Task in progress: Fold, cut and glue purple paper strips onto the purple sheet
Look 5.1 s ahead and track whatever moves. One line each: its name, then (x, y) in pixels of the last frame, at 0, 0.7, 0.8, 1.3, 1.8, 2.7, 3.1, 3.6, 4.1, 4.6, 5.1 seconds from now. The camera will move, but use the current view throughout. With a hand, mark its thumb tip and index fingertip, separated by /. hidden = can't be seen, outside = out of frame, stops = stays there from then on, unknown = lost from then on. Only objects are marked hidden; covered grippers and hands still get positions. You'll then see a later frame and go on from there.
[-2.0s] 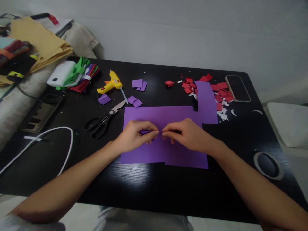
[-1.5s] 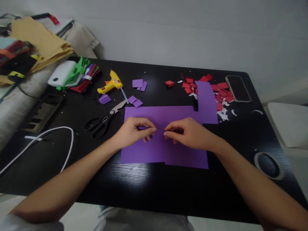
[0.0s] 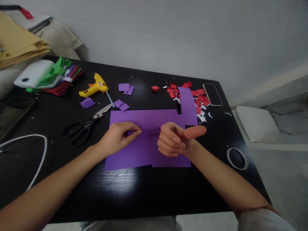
folded purple paper strip: (147, 132) (147, 132) (147, 132) (146, 132) (146, 130) (146, 128) (154, 123) (153, 120) (150, 123) (151, 125) (152, 130)
left hand: (140, 132)/(140, 133) (140, 131)/(140, 132) (140, 131)/(140, 132) (140, 133)/(141, 132) (137, 132)/(136, 133) (143, 131)/(140, 130) (142, 128)/(140, 131) (142, 129)/(143, 126) (144, 136)/(139, 132) (145, 140)/(139, 129) (146, 145)/(150, 142)
right hand: (198, 128)/(172, 138) (176, 118)/(178, 123) (164, 117)/(169, 120) (151, 130)/(148, 132) (156, 129)/(155, 131) (146, 128)/(147, 122) (150, 122)/(154, 119) (148, 127)/(149, 119) (145, 128)/(151, 125) (145, 130)/(149, 124) (152, 118)/(156, 112)

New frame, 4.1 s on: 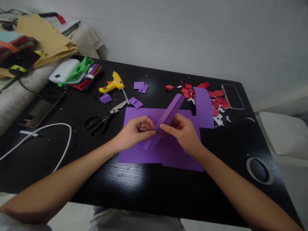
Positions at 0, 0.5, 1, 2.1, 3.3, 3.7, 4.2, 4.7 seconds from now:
folded purple paper strip: (165, 121) (165, 124) (166, 128) (165, 125) (160, 124) (157, 132) (157, 137) (158, 138)
left hand: (158, 134)/(152, 129) (159, 137)/(153, 126) (159, 142)/(162, 140) (160, 141)/(163, 140) (158, 130)/(154, 132) (156, 131)/(157, 118) (154, 129)/(155, 124) (154, 128)/(155, 124)
right hand: (160, 125)/(165, 123) (158, 127)/(162, 123) (167, 117)/(171, 111) (168, 116)/(165, 116) (165, 121)/(163, 123) (158, 127)/(160, 136) (157, 130)/(159, 128) (157, 128)/(160, 130)

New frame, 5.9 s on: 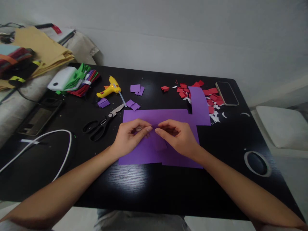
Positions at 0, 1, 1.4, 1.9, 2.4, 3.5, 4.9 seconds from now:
folded purple paper strip: (158, 137) (147, 124) (147, 123) (148, 123) (152, 118) (154, 119) (155, 120)
left hand: (152, 129)/(151, 129) (141, 113)/(138, 115) (140, 112)/(137, 114) (141, 112)/(138, 114) (139, 113)/(137, 116) (143, 117)/(141, 120) (143, 117)/(141, 120)
right hand: (155, 130)/(156, 129) (153, 136)/(158, 135) (155, 129)/(158, 125) (155, 129)/(156, 128) (162, 120)/(168, 114) (164, 124)/(161, 117) (170, 119)/(173, 133)

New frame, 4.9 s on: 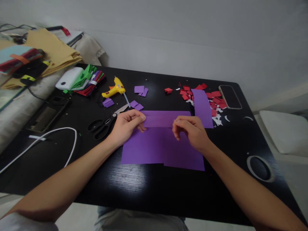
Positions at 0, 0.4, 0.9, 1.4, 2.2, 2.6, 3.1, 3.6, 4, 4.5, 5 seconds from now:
folded purple paper strip: (159, 121) (158, 122) (158, 120) (153, 147) (153, 155) (153, 147) (159, 146) (160, 150) (159, 147) (156, 131) (157, 130)
left hand: (147, 117)/(145, 120) (149, 119)/(146, 121) (148, 117)/(145, 120) (154, 138)/(152, 139) (157, 141)/(154, 142) (154, 131)/(150, 135) (149, 132)/(147, 133) (152, 136)/(151, 136) (154, 135)/(157, 129) (155, 129)/(151, 128) (155, 131)/(153, 130)
right hand: (173, 120)/(177, 134) (166, 120)/(170, 121) (169, 117)/(169, 119) (158, 133)/(161, 136) (157, 141)/(158, 142) (160, 131)/(161, 132) (159, 132)/(162, 135) (159, 135)/(160, 138) (158, 132)/(159, 134) (159, 127)/(159, 132) (156, 130)/(161, 135)

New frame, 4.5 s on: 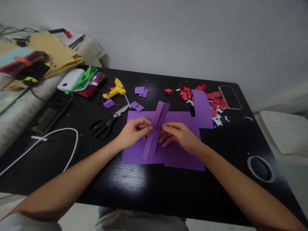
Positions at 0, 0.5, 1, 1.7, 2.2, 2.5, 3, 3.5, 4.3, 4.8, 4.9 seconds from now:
folded purple paper strip: (156, 131) (157, 130) (158, 129) (157, 127) (158, 127) (159, 126) (158, 126) (159, 124) stops
left hand: (155, 129)/(151, 129) (155, 131)/(153, 130) (154, 129)/(148, 123) (158, 132)/(156, 123) (158, 131)/(157, 126) (155, 126)/(152, 123) (153, 123)/(151, 124) (153, 120)/(149, 123) stops
right hand: (160, 127)/(160, 133) (157, 131)/(161, 135) (159, 129)/(163, 124) (160, 131)/(159, 124) (162, 129)/(160, 126) (159, 133)/(161, 120) (162, 127)/(163, 123) (167, 122)/(167, 122) (168, 120)/(167, 121) (169, 118)/(168, 119) (169, 118)/(168, 119)

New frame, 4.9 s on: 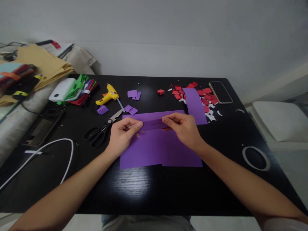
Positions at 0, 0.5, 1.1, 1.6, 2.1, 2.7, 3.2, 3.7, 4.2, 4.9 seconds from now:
folded purple paper strip: (153, 124) (154, 123) (154, 123) (153, 121) (150, 129) (157, 149) (159, 143) (151, 150) (150, 155) (150, 151)
left hand: (144, 123)/(142, 127) (146, 123)/(144, 127) (146, 122)/(143, 126) (145, 121)/(143, 126) (139, 120)/(138, 123) (152, 135)/(150, 138) (145, 131)/(144, 132) (151, 136)/(148, 140) (152, 140)/(150, 142) (152, 136)/(149, 139)
right hand: (161, 119)/(162, 120) (161, 118)/(161, 120) (162, 118)/(162, 120) (162, 118)/(163, 120) (154, 133)/(158, 134) (149, 140)/(155, 144) (154, 132)/(160, 138) (150, 136)/(155, 137) (154, 140)/(155, 141) (152, 137)/(155, 138)

